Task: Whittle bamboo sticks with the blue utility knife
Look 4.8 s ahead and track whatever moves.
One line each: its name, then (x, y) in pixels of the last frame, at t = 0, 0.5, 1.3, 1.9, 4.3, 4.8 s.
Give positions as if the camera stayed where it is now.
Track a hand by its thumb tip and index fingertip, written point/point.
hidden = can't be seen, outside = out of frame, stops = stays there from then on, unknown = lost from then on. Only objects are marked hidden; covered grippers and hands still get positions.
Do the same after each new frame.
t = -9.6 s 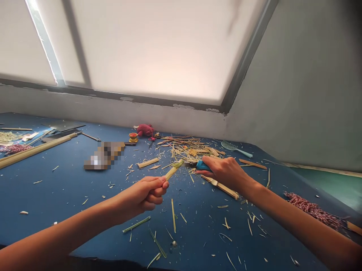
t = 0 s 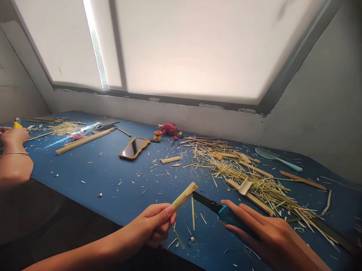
short split bamboo stick: (181, 199) (184, 201) (182, 201) (175, 191) hidden hidden

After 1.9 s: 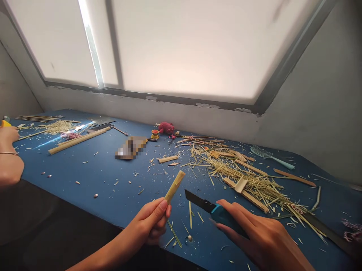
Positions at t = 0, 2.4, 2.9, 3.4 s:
blue utility knife: (225, 217) hidden hidden (226, 228)

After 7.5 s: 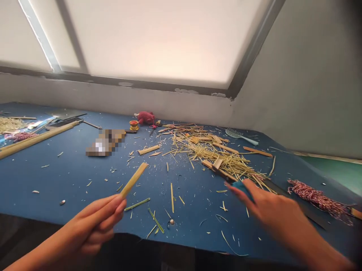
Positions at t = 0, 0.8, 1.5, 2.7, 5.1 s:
short split bamboo stick: (132, 183) (144, 138) (140, 135) (137, 132) (141, 134)
blue utility knife: (240, 188) (218, 206) stops
left hand: (108, 217)/(114, 222) (147, 143)/(147, 150) (143, 141)/(144, 148) stops
right hand: (239, 192)/(246, 189) (171, 168)/(165, 167) (165, 167)/(165, 169) (158, 223)/(159, 217) unknown

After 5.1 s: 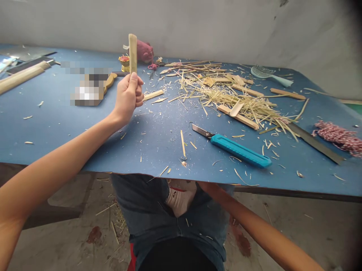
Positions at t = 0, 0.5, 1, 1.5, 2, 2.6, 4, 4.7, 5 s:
short split bamboo stick: (133, 60) (132, 57) (131, 56) (132, 58) (128, 57) (121, 53) (168, 57) (177, 72) (181, 69)
blue utility knife: (233, 148) (233, 148) (233, 148) (233, 148) (233, 148) (233, 148) (233, 148) (213, 82) (196, 96)
left hand: (138, 71)/(138, 82) (137, 68)/(138, 80) (134, 72)/(140, 83) (135, 71)/(140, 83) (130, 69)/(137, 82) (125, 66)/(132, 78) (165, 68)/(172, 83) (180, 88)/(182, 96) (182, 89)/(181, 101)

